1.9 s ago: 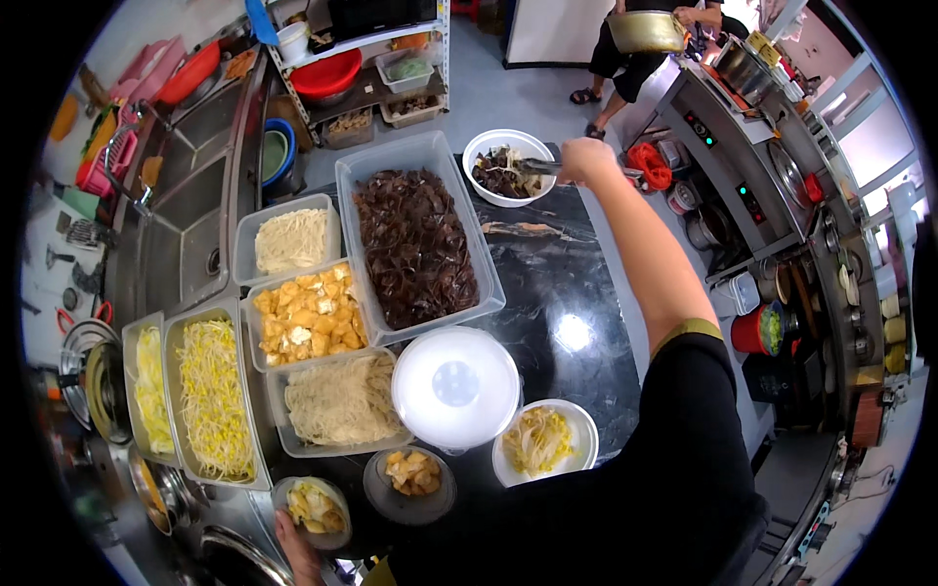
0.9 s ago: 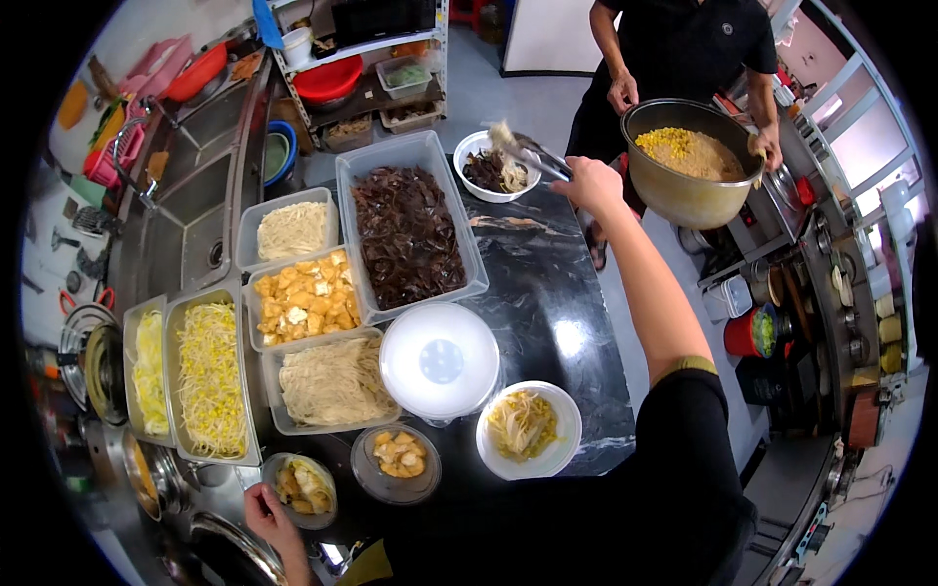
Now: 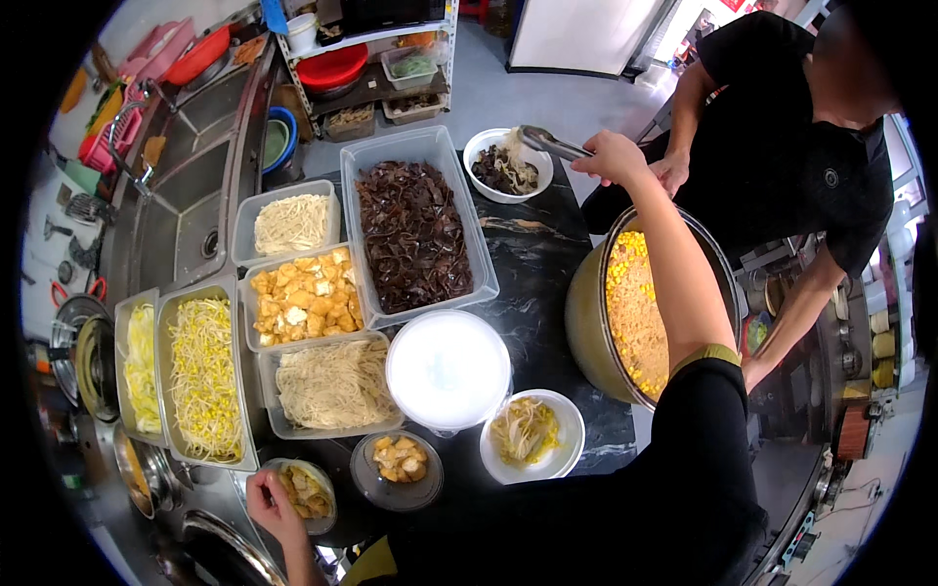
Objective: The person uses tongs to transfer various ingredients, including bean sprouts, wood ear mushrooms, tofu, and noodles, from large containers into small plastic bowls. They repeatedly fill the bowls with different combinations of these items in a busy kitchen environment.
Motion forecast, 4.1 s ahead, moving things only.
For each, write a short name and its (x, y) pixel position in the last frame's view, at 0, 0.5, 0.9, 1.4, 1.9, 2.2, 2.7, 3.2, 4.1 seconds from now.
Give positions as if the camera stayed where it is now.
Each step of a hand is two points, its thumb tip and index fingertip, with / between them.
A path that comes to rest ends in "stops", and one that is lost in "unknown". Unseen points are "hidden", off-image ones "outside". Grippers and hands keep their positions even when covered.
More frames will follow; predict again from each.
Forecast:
metal tongs: (557, 145) (616, 148) (662, 490) (649, 565) (745, 254) (611, 132) (634, 204) (425, 447) (350, 414)
clear plastic bowl of vegetables and tofu: (300, 494) (300, 494) (300, 494) (300, 494) (300, 494) (300, 494) (300, 494) (323, 457) (308, 461)
clump of cooked noodles: (513, 146) (493, 106) (534, 521) outside (613, 188) (526, 91) hidden hidden hidden
left hand: (267, 476)/(272, 478) (338, 321)/(398, 304) (401, 476)/(515, 459) (412, 549)/(539, 519) (403, 378)/(494, 337) (418, 372)/(465, 353) (246, 505)/(254, 515) (288, 476)/(299, 466) (260, 491)/(277, 465)
right hand: (577, 167)/(592, 167) (670, 225)/(654, 194) (708, 517)/(692, 446) (704, 549)/(690, 495) (760, 399)/(730, 306) (633, 182)/(640, 151) (655, 265)/(637, 228) (462, 490)/(460, 439) (396, 457)/(392, 415)

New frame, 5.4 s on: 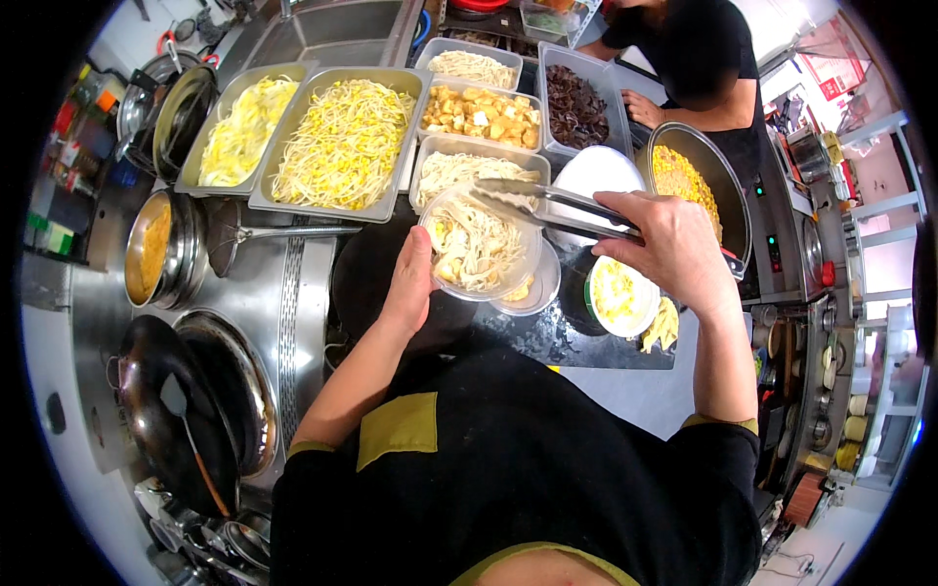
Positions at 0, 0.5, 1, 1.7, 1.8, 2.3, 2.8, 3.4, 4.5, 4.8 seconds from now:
metal tongs: (572, 211) (580, 235) (581, 257) (621, 184) (627, 166) (520, 249) (668, 200) (672, 318) (653, 327) (668, 332)
clear plastic bowl of vegetables and tofu: (478, 243) (467, 228) (477, 233) (442, 231) (432, 236) (427, 250) (402, 285) stops
clear plastic bowl: hidden hidden hidden hidden hidden hidden hidden hidden (487, 226) (513, 243)
left hand: (413, 225)/(448, 219) (398, 217)/(431, 208) (408, 222)/(438, 210) (379, 240)/(407, 222) (374, 247)/(399, 229) (370, 258)/(391, 242) (363, 268)/(360, 268) (584, 154)/(571, 141) (444, 207)/(459, 200) (468, 213)/(481, 212)
right hand: (599, 253)/(598, 209) (600, 280)/(602, 233) (611, 291)/(611, 241) (656, 248)/(663, 187) (662, 235)/(670, 178) (544, 284)/(542, 241) (678, 256)/(671, 220) (671, 363)/(695, 330) (655, 356)/(668, 343) (664, 362)/(680, 344)

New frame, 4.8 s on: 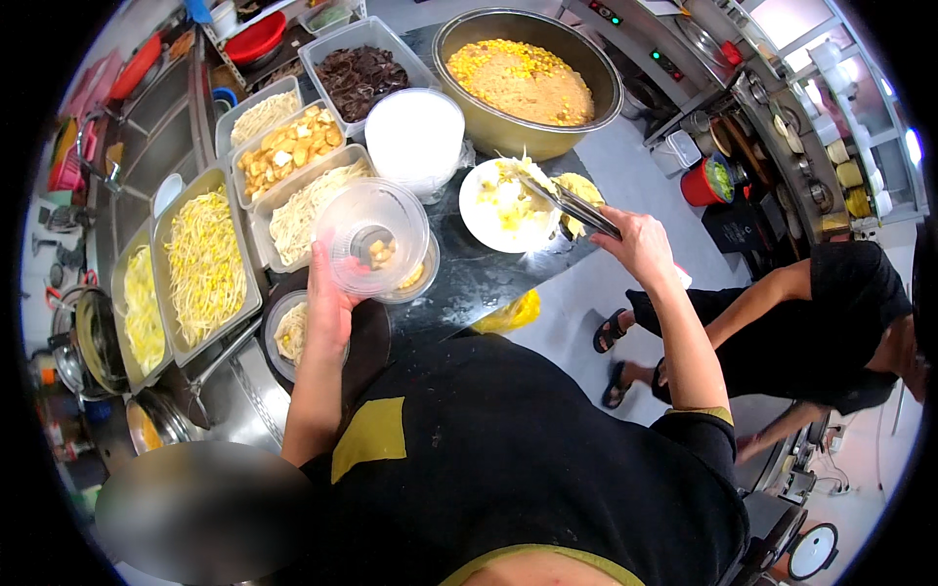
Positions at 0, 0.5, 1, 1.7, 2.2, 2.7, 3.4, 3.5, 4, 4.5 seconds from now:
metal tongs: (579, 208) (595, 205) (571, 213) (539, 197) (544, 212) (523, 221) (463, 74) (355, 49) (171, 176) (256, 74)
clear plastic bowl: (372, 237) (423, 238) (424, 243) (389, 244) (428, 236) (298, 268) (204, 360) (204, 379) (252, 455) (231, 413)
white paper bowl: (509, 205) (509, 205) (509, 205) (509, 205) (509, 205) (512, 208) (417, 70) (335, 47) (189, 164) (174, 195)
left hand: (311, 248)/(332, 233) (366, 233)/(384, 225) (374, 233)/(392, 228) (327, 249)/(350, 232) (368, 229)/(387, 225) (234, 294)/(263, 262) (175, 418)/(182, 372) (181, 436)/(183, 389) (245, 506)/(241, 474) (211, 468)/(216, 433)
right hand: (595, 239)/(600, 211) (611, 245)/(617, 209) (589, 260)/(593, 198) (554, 215)/(561, 198) (588, 245)/(586, 193) (534, 261)/(537, 246) (510, 94)/(503, 77) (404, 45)/(387, 34) (186, 157)/(185, 156) (181, 137)/(200, 98)

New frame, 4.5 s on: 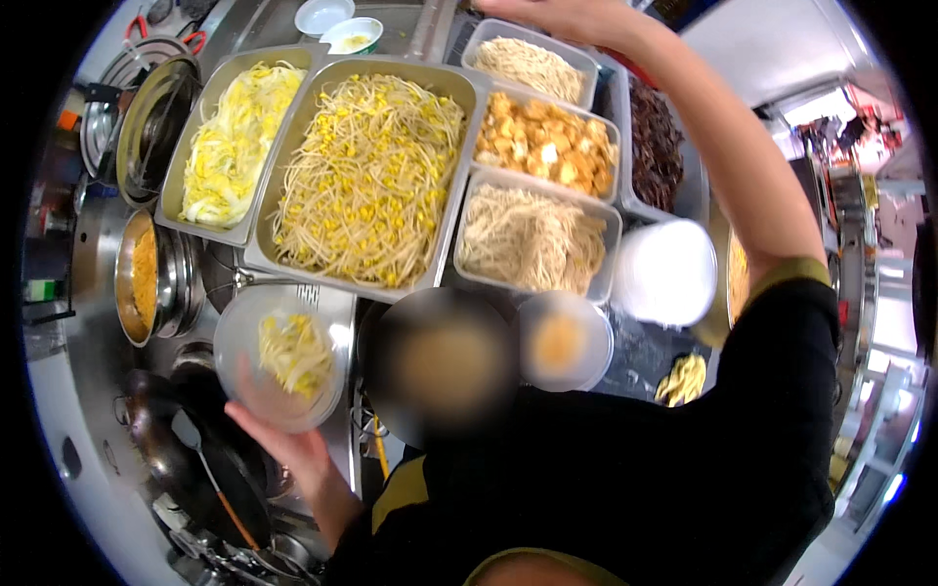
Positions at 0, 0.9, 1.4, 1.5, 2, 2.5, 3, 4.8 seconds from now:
metal tongs: (616, 56) (700, 377) (523, 169) (453, 175) (439, 116) (337, 161) (349, 97) (213, 128)
clear plastic bowl: (281, 356) (425, 309) (282, 309) (269, 314) (249, 258) (288, 203) (208, 255) (198, 189)
left hand: (227, 411)/(246, 359) (332, 319)/(404, 281) (220, 362)/(249, 309) (212, 365)/(236, 313) (196, 295)/(218, 256) (216, 231)/(260, 196) (158, 309)/(185, 257) (153, 229)/(184, 196)
right hand: (478, 15)/outside (693, 427)/(730, 387) (526, 224)/(546, 149) (468, 215)/(483, 147) (485, 172)/(499, 115) (395, 223)/(417, 121) (384, 147)/(414, 59) (248, 138)/(246, 91)

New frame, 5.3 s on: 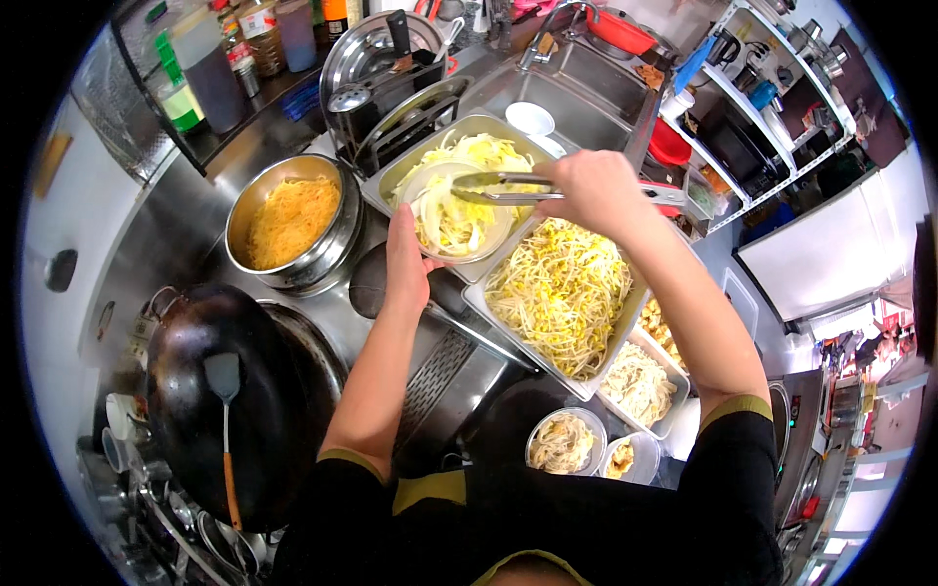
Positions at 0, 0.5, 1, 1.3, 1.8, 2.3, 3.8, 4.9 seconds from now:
metal tongs: (525, 188) (534, 198) (531, 189) (534, 196) (540, 200) (510, 217) (550, 165) (677, 488)
clear plastic bowl: (456, 212) (385, 202) (354, 223) (358, 221) (348, 231) (400, 229) (367, 303) (597, 376)
left hand: (399, 204)/(428, 200) (327, 217)/(357, 201) (300, 244)/(325, 225) (306, 243)/(322, 228) (295, 256)/(313, 240) (339, 238)/(369, 224) (317, 330)/(341, 301) (565, 351)/(585, 347)
right hand: (544, 214)/(545, 180) (548, 225)/(561, 192) (557, 215)/(561, 189) (567, 223)/(567, 194) (569, 228)/(573, 201) (548, 259)/(554, 218) (579, 196)/(585, 167) (670, 507)/(692, 484)

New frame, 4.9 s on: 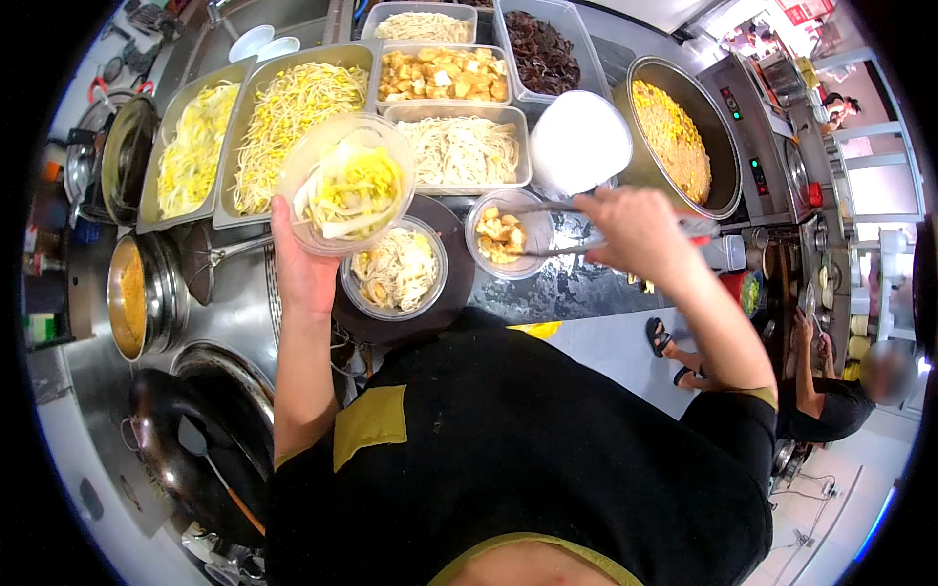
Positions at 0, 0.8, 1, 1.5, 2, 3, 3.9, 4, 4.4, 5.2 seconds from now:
metal tongs: (579, 229) (570, 249) (584, 229) (606, 219) (577, 184) (611, 74) (513, 122) (513, 140) (510, 121) (586, 216)
clear plastic bowl: (346, 185) (379, 181) (397, 175) (418, 182) (333, 177) (354, 151) (412, 151) (411, 150) (404, 152) (328, 249)
left hand: (272, 198)/(316, 172) (313, 187)/(341, 168) (331, 179)/(352, 164) (342, 176)/(386, 162) (260, 199)/(299, 170) (285, 174)/(318, 150) (342, 152)/(377, 138) (340, 153)/(374, 139) (327, 154)/(364, 136) (280, 264)/(310, 236)
right hand: (590, 256)/(595, 213) (587, 274)/(582, 240) (616, 272)/(616, 219) (633, 263)/(637, 207) (599, 221)/(597, 169) (659, 125)/(662, 84) (554, 150)/(544, 103) (554, 174)/(541, 128) (551, 158)/(548, 102) (574, 257)/(598, 256)

